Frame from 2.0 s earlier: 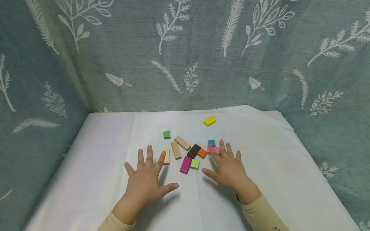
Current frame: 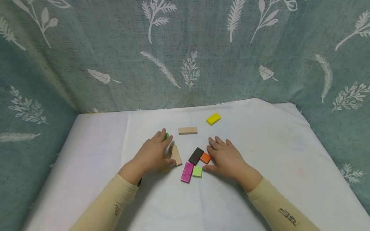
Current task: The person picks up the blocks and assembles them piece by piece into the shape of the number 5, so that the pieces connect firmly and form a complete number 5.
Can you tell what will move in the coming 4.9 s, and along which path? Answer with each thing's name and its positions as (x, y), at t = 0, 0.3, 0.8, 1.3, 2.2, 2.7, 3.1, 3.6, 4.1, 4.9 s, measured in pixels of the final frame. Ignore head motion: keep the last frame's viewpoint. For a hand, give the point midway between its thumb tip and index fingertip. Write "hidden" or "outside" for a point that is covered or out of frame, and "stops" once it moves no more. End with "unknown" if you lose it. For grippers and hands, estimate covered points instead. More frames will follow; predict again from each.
striped wooden block: (165, 169) (165, 169) (165, 169) (165, 169) (165, 169) (165, 169) (165, 169) (165, 169) (165, 169) (174, 138)
small orange block: (205, 158) (205, 156) (208, 155) (207, 137) (201, 130) stops
left hand: (170, 147) (179, 141) (184, 141) unknown
right hand: (200, 158) (199, 156) (202, 155) (201, 137) (195, 129) (198, 131) (200, 146) (191, 180) (196, 185) (192, 171)

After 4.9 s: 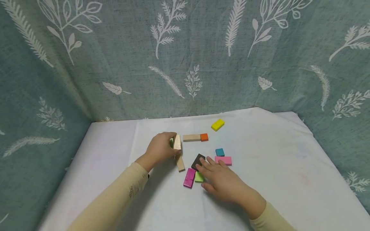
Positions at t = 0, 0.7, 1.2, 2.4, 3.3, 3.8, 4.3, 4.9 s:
plain wooden block: (180, 164) (180, 164) (180, 164) hidden (149, 161) stops
magenta block: (190, 178) (190, 178) (190, 178) (190, 178) (185, 174) (176, 162) (184, 157) (182, 157)
right hand: (194, 175) (196, 172) (197, 173) (196, 177) (194, 178) (193, 177) (193, 177) (177, 170)

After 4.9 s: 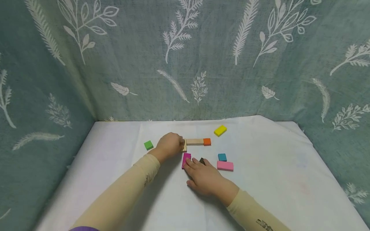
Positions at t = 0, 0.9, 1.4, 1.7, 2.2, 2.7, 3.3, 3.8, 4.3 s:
left hand: (178, 144) (179, 143) (179, 144) (179, 144) (179, 141) (150, 169) (152, 186) (171, 193) (148, 169)

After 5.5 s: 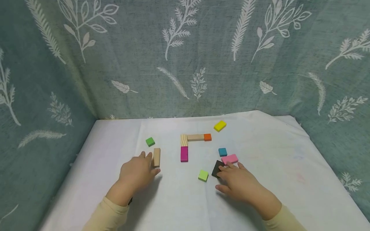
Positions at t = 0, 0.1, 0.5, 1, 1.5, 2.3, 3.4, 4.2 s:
plain wooden block: (157, 157) (157, 157) (157, 157) hidden hidden (168, 181) (198, 159) (197, 156)
left hand: (150, 162) (151, 159) (154, 132) (180, 146) stops
right hand: (209, 180) (207, 178) (153, 165) (152, 163) (155, 182) (173, 179) (196, 158) (195, 153)

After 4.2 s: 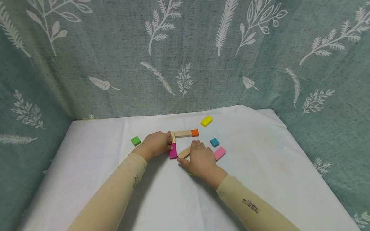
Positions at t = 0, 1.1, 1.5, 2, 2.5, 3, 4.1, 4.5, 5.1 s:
left hand: (168, 146) (166, 148) (167, 146) (168, 147) (168, 146) (170, 145) (160, 180) (175, 181) (166, 150)
right hand: (183, 150) (203, 164) (207, 161) (211, 146) (208, 149) (211, 148) (211, 154) (207, 153) (215, 161)

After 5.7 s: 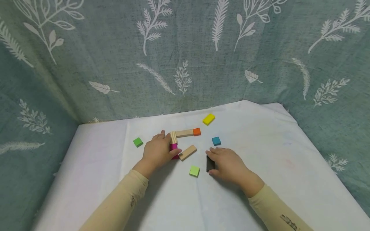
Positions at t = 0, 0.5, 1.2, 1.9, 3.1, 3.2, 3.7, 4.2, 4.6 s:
black block: (210, 164) hidden hidden hidden (222, 165) (222, 165) (222, 165) (222, 165) hidden
small lime green block: (194, 171) (196, 169) (207, 155) (201, 149) stops
yellow block: (209, 119) (209, 119) (209, 119) (209, 119) (209, 119) (209, 119) (209, 121) (209, 161) (207, 165)
right hand: (202, 163) (195, 170) (204, 161) (199, 158) (206, 122) (206, 121) (205, 123) (204, 160) (204, 165)

